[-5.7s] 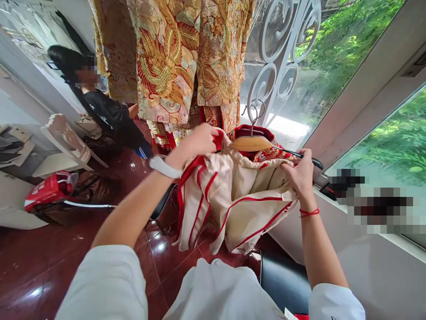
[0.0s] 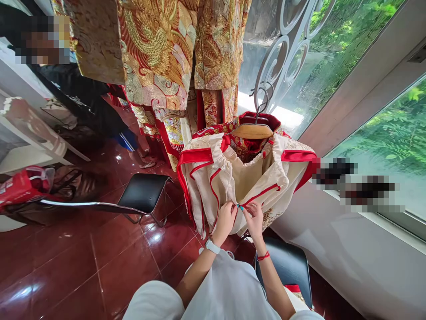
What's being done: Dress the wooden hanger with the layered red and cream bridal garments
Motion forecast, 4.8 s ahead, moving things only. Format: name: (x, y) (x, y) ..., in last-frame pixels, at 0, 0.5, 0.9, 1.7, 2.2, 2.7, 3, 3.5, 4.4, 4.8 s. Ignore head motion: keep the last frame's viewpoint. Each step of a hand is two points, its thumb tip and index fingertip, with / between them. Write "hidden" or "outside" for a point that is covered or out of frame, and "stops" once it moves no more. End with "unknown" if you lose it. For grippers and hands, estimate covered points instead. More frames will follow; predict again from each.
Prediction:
cream skirt with red trim: (240, 191) (240, 192) (240, 191) (244, 183) (241, 182) (244, 181) (239, 179) (240, 181) (239, 183) (239, 185)
left hand: (236, 205)/(237, 209) (241, 206)/(234, 214) (240, 203)/(236, 212) (243, 174)/(237, 186) (206, 138)/(201, 144) (214, 131)/(206, 136) (216, 113)/(212, 128) (222, 140)/(221, 128) (220, 139)/(220, 138) (223, 168)/(228, 162)
right hand: (243, 208)/(248, 204) (236, 211)/(237, 212) (236, 209)/(237, 212) (237, 200)/(236, 202) (298, 168)/(305, 155) (306, 153)/(298, 142) (301, 155)/(294, 147) (302, 158)/(295, 149) (292, 174)/(298, 163) (241, 176)/(242, 171)

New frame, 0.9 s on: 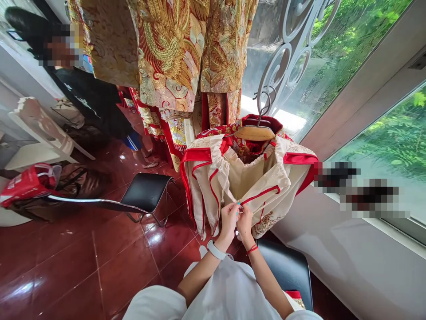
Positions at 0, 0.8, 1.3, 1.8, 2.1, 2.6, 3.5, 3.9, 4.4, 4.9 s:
cream skirt with red trim: (241, 191) (245, 183) (243, 182) (245, 182) (241, 179) (242, 181) stops
left hand: (242, 203)/(237, 212) (245, 174)/(238, 186) (210, 139)/(205, 144) (218, 132)/(210, 137) (220, 115)/(216, 129) (225, 140)/(224, 129) (223, 140)/(223, 139) (225, 168)/(231, 162) (242, 190)/(245, 185) (242, 190)/(244, 188)
right hand: (237, 209)/(238, 213) (238, 201)/(237, 202) (299, 170)/(306, 157) (307, 156)/(299, 145) (302, 157)/(296, 149) (304, 160)/(296, 151) (293, 176)/(299, 165) (243, 176)/(244, 172) (249, 186)/(246, 183) (245, 182)/(241, 182)

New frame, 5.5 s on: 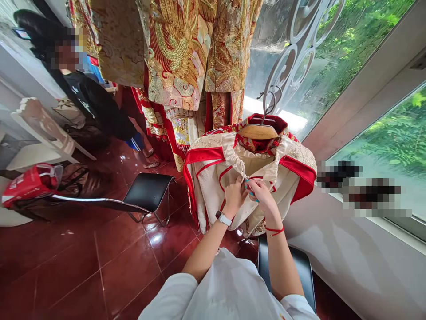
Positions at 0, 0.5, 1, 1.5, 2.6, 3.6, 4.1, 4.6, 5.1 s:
left hand: (246, 187)/(243, 180) (245, 180)/(247, 176) (243, 182)/(246, 175) (244, 179)/(245, 176) (210, 124)/(212, 133) (257, 193)/(256, 203) (266, 229)/(262, 245) (256, 227)/(252, 241) (254, 177)/(250, 188)
right hand: (245, 183)/(251, 190) (249, 161)/(252, 169) (247, 162)/(251, 172) (246, 165)/(246, 172) (294, 142)/(295, 145) (290, 179)/(297, 167) (246, 175)/(244, 181) (241, 156)/(248, 162) unknown

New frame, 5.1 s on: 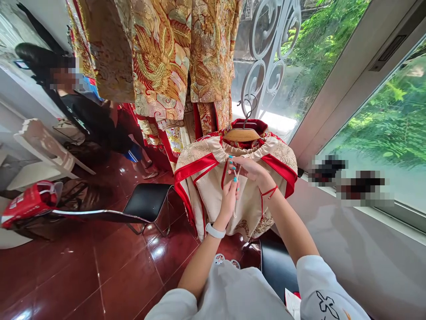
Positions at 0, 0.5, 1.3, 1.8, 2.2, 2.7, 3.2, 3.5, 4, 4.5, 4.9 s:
left hand: (239, 176)/(238, 187) (232, 180)/(229, 194) (243, 179)/(237, 193) (227, 173)/(230, 183) (232, 162)/(243, 160) (231, 151)/(237, 145) (153, 176)/(144, 170) (138, 179)/(123, 177) (187, 196)/(185, 193) (240, 160)/(237, 166) (228, 156)/(218, 167)

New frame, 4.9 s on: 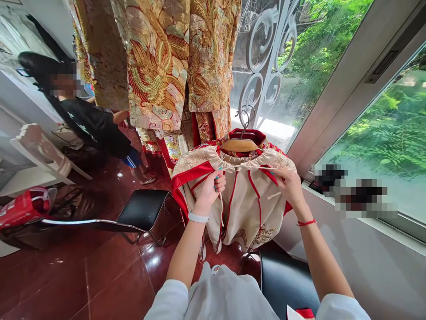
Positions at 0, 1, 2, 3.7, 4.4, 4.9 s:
left hand: (226, 167)/(216, 178) (222, 167)/(217, 175) (231, 166)/(234, 167) (193, 153)/(189, 156) (186, 165)/(189, 165) unknown
right hand: (274, 174)/(264, 171) (265, 169)/(264, 168) (237, 163)/(237, 171) (290, 160)/(291, 163) (285, 163)/(286, 155) (290, 155)/(288, 156)

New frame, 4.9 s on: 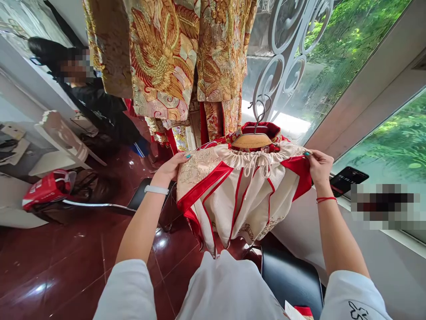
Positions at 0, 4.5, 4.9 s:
cream and gold embroidered top: (298, 312) (231, 241) (230, 244)
right hand: (305, 152)/(302, 154) (238, 250)/(229, 246) (265, 241)/(258, 239)

